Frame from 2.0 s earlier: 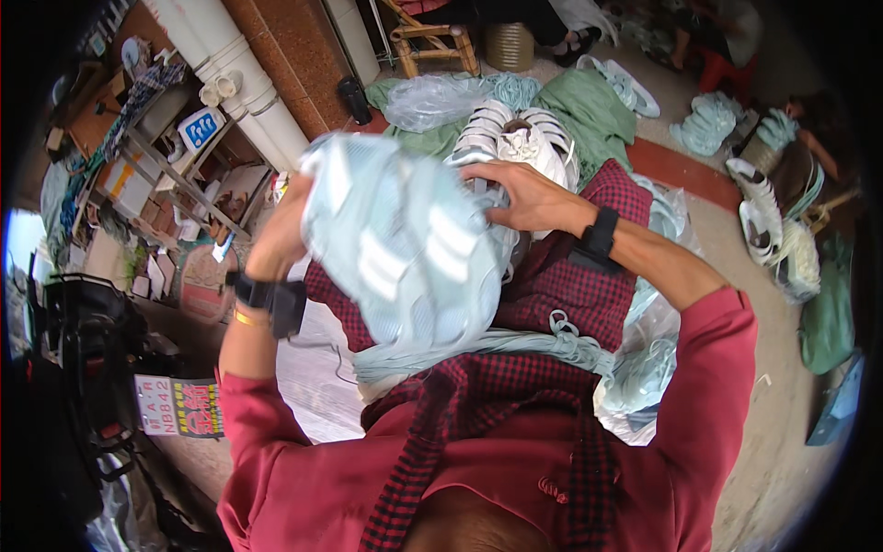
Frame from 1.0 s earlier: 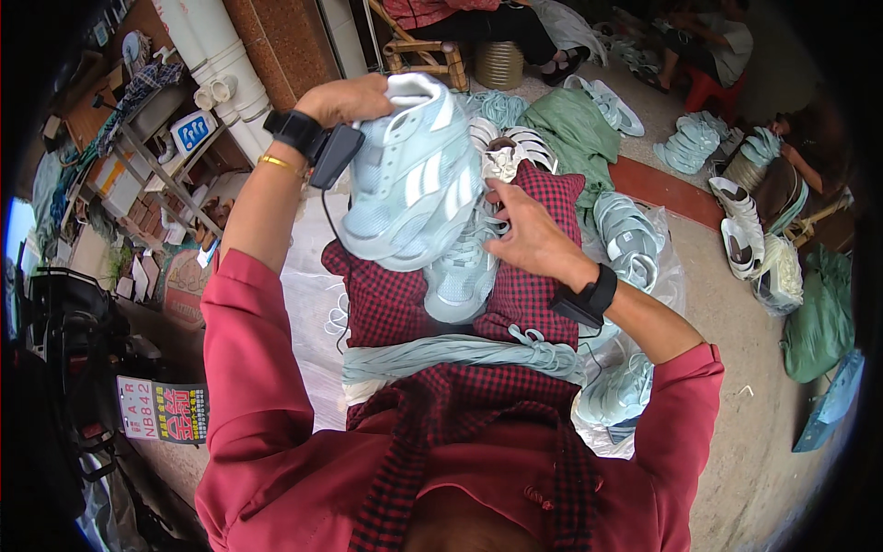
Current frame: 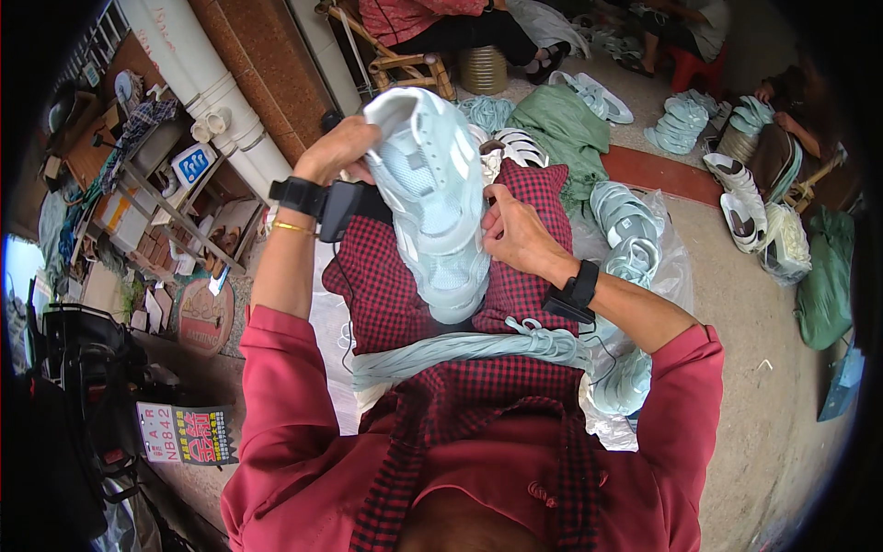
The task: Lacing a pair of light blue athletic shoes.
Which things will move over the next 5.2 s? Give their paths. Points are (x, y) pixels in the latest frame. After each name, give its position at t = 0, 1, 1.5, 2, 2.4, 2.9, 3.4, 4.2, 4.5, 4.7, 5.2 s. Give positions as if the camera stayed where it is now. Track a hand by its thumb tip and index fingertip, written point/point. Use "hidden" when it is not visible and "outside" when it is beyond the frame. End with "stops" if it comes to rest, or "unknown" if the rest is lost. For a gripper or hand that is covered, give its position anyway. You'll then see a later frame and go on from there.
light blue shoe upper with white stripes: (425, 172) (457, 241) (447, 221) (447, 221) (447, 221) (447, 221) (447, 221) (447, 221) (447, 221) (447, 221) (439, 231)
light blue shoelace: hidden hidden hidden (504, 321) (463, 167) (536, 155) (576, 302) (524, 283) (477, 269) (481, 237) (479, 232)
left hand: (393, 137)/(394, 139) (446, 203)/(422, 192) (432, 284)/(434, 280) (493, 324)/(491, 325) (226, 172)/(238, 181) (209, 187)/(223, 202) (540, 271)/(538, 293) (501, 279)/(496, 294) (463, 276)/(462, 280) (432, 254)/(430, 241) (436, 253)/(451, 237)
right hand: (487, 239)/(488, 198) (466, 192)/(468, 172) (511, 334)/(509, 327) (509, 318)/(508, 318) (593, 191)/(587, 221) (800, 202)/(790, 211) (644, 205)/(631, 194) (519, 269)/(504, 271) (485, 267)/(482, 269) (472, 243)/(474, 243) (471, 236)/(479, 232)

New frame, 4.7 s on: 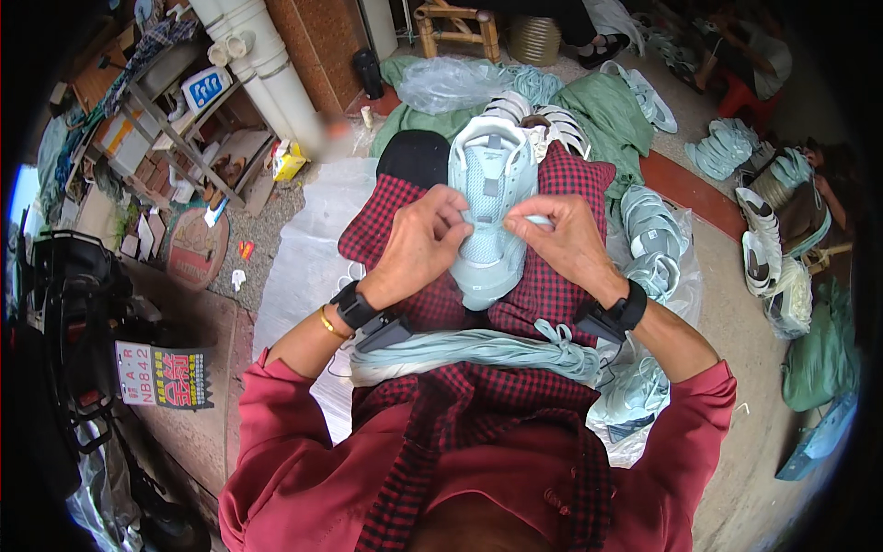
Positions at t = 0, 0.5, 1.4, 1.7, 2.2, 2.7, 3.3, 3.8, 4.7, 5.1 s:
light blue shoelace: (521, 221) (521, 215) (518, 216) (518, 216) (515, 217) (514, 213) (505, 214) (477, 218) (505, 218) (516, 214)
left hand: (463, 227)/(463, 212) (469, 227)/(490, 213) (469, 230)/(482, 214) (465, 231)/(483, 216) (458, 237)/(482, 221) (466, 227)/(478, 217) (475, 226)/(472, 214) (377, 211)/(381, 204) (455, 219)/(448, 207) (441, 219)/(424, 218)
right hand: (511, 226)/(512, 225) (512, 218)/(519, 214) (507, 217)/(507, 213) (507, 221)/(513, 220) (502, 222)/(509, 220) (497, 221)/(499, 218) (499, 219)/(505, 209) (507, 230)/(503, 206) (565, 231)/(565, 221) (609, 215)/(613, 223)

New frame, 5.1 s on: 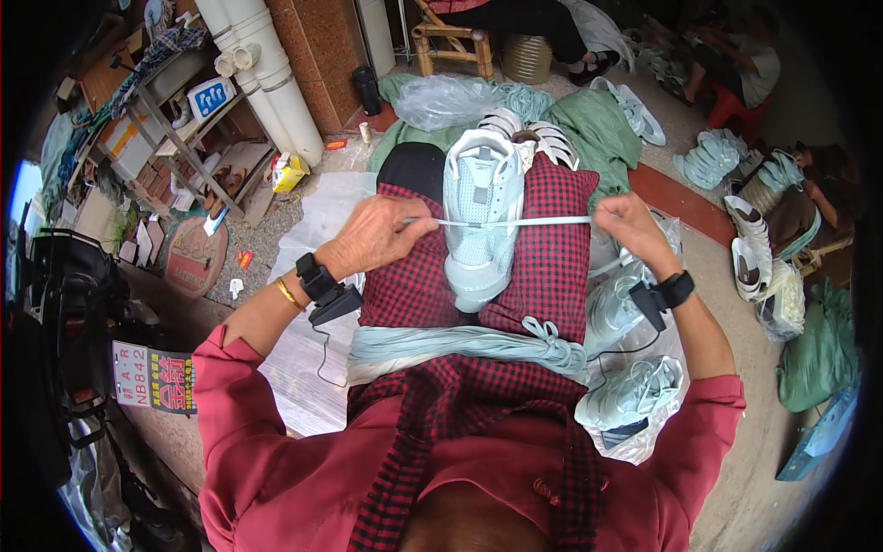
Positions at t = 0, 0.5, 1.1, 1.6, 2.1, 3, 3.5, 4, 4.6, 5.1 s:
light blue shoelace: (504, 222) (486, 226) (477, 224) (473, 223) (476, 225) (471, 224) (480, 227) stops
left hand: (433, 226)/(417, 226) (427, 215)/(430, 200) (435, 222)/(422, 210) (256, 224)/(263, 215) (141, 233)/(142, 221) (246, 161)/(245, 142) (453, 222)/(457, 215) (442, 228)/(452, 216) (444, 228)/(443, 213) (426, 213)/(430, 207)
right hand: (592, 222)/(597, 229) (509, 232)/(507, 213) (531, 228)/(527, 214) (671, 231)/(671, 224) (765, 271)/(762, 261) (605, 193)/(606, 189) (508, 226)/(517, 221) (506, 227)/(516, 219) (497, 225)/(502, 219) (491, 223)/(471, 206)

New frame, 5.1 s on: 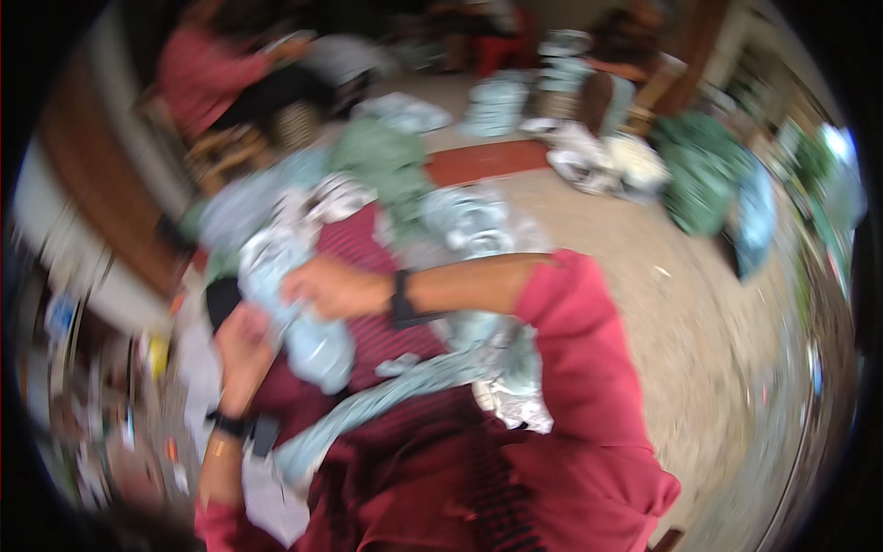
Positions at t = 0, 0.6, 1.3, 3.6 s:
light blue shoelace: (311, 312) (316, 309) (302, 316) (260, 285)
right hand: (318, 300)/(293, 298) (321, 300)/(313, 290) (303, 292)/(310, 288) (340, 284)/(317, 285)

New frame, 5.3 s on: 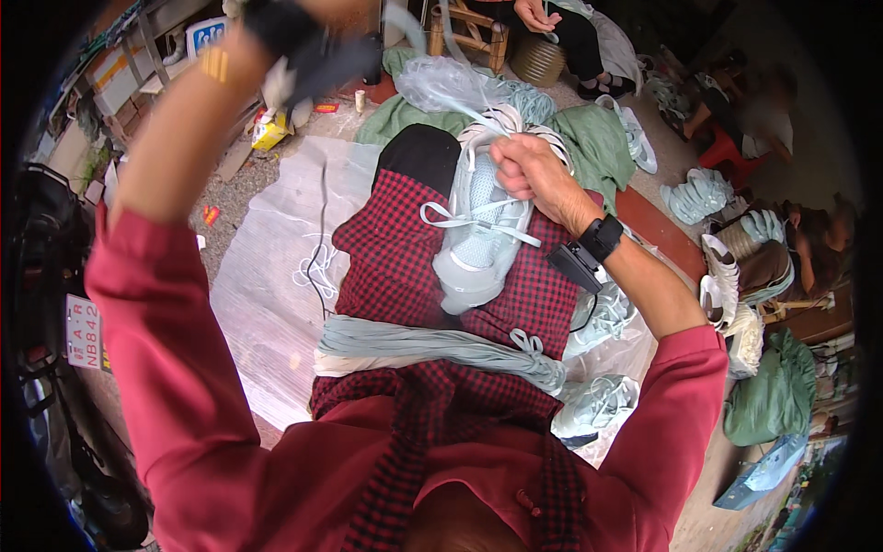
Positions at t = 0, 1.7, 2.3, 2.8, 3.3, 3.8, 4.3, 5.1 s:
light blue shoelace: (480, 204) (493, 213) (500, 218) (485, 221) (488, 211) (495, 155) (487, 185) (486, 186)
left hand: outside (461, 233)/(457, 215) (474, 225)/(477, 218) (496, 207)/(490, 202) (449, 235)/(454, 211) (450, 275)/(470, 260) (460, 218)/(462, 215) (473, 223)/(468, 218)
right hand: (503, 139)/(504, 160) (485, 141)/(485, 167) (485, 146)/(480, 168) (487, 140)/(480, 161) (485, 141)/(481, 165) outside/(487, 8) (495, 200)/(501, 198) (502, 225)/(508, 222)

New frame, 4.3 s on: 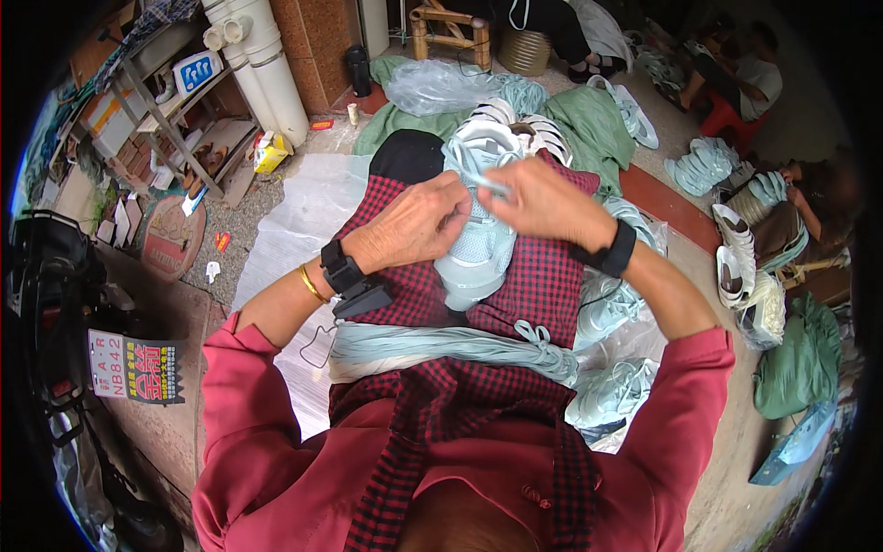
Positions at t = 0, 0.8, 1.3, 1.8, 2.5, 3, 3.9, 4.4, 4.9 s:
light blue shoelace: (476, 179) (477, 181) (478, 178) (507, 193) (488, 138) (504, 162) (521, 133) (518, 127) (522, 169)
left hand: (454, 216)/(456, 212) (468, 219)/(463, 215) (459, 213)/(455, 205) (468, 221)/(457, 214) (462, 221)/(466, 212) (463, 217)/(463, 203) (456, 220)/(457, 212) (486, 200)/(476, 188) (366, 140)/(385, 145)
right hand: (485, 193)/(493, 191) (497, 218)/(504, 214) (495, 212)/(495, 205) (501, 154)/(511, 168) outside/(484, 23) (600, 18)/(537, 56) (643, 3)/(586, 8) outside (750, 120)/(730, 105)

